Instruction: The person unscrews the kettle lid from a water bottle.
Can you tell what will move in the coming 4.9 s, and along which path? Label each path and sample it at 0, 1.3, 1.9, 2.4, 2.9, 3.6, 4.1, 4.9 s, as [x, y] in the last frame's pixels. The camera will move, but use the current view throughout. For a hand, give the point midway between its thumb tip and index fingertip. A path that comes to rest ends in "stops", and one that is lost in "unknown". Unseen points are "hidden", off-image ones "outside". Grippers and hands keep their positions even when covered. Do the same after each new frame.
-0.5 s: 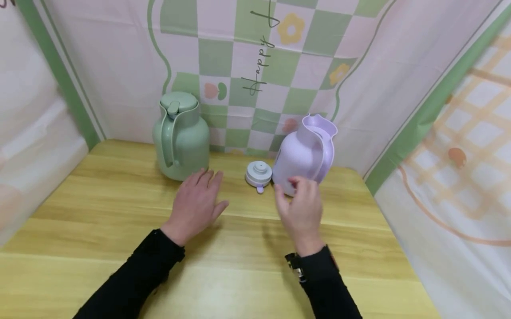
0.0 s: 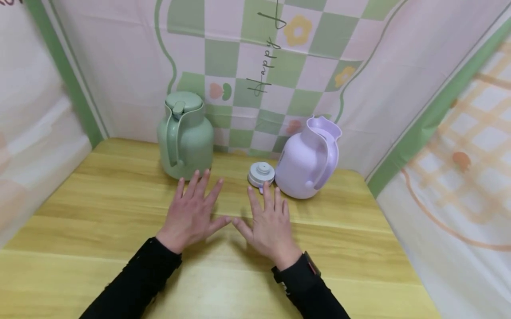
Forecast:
left hand: [236, 199] [230, 195] [207, 174] [151, 137] [148, 127] [157, 121] [165, 118] [171, 122]
right hand: [253, 203] [251, 200] [236, 185] [226, 162] [225, 142] [226, 130] [221, 128] unknown

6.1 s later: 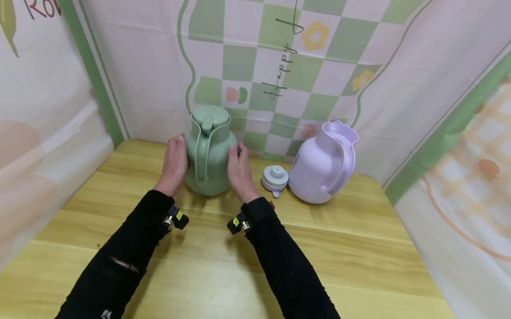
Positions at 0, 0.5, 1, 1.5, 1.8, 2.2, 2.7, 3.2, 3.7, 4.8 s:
green kettle: [210, 158] [214, 163] [218, 168] [222, 172] [225, 174] [229, 178] [237, 182] [245, 185] [251, 188] [262, 190]
green kettle lid: [210, 116] [215, 121] [220, 126] [225, 130] [227, 132] [232, 135] [241, 139] [250, 143] [257, 144] [269, 146]
left hand: [192, 134] [197, 140] [201, 146] [205, 147] [207, 149] [211, 151] [221, 155] [229, 158] [236, 160] [247, 162]
right hand: [247, 143] [253, 147] [258, 152] [263, 155] [266, 158] [271, 162] [279, 167] [287, 170] [293, 171] unknown

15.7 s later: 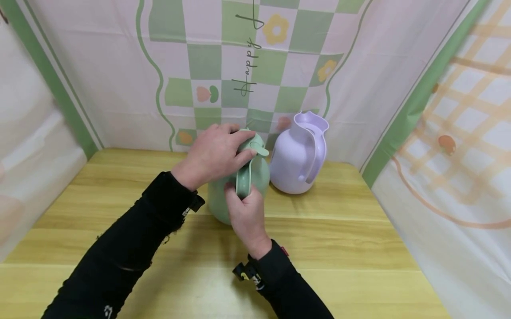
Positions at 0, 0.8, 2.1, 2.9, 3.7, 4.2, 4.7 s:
left hand: [265, 143] [263, 136] [264, 143] [265, 143] [266, 143] [267, 143] [262, 134]

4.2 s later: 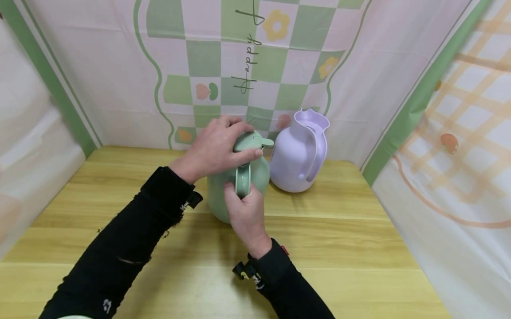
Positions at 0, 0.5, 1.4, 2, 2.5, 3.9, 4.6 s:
left hand: [267, 142] [262, 132] [262, 141] [264, 140] [265, 140] [260, 132] [261, 140]

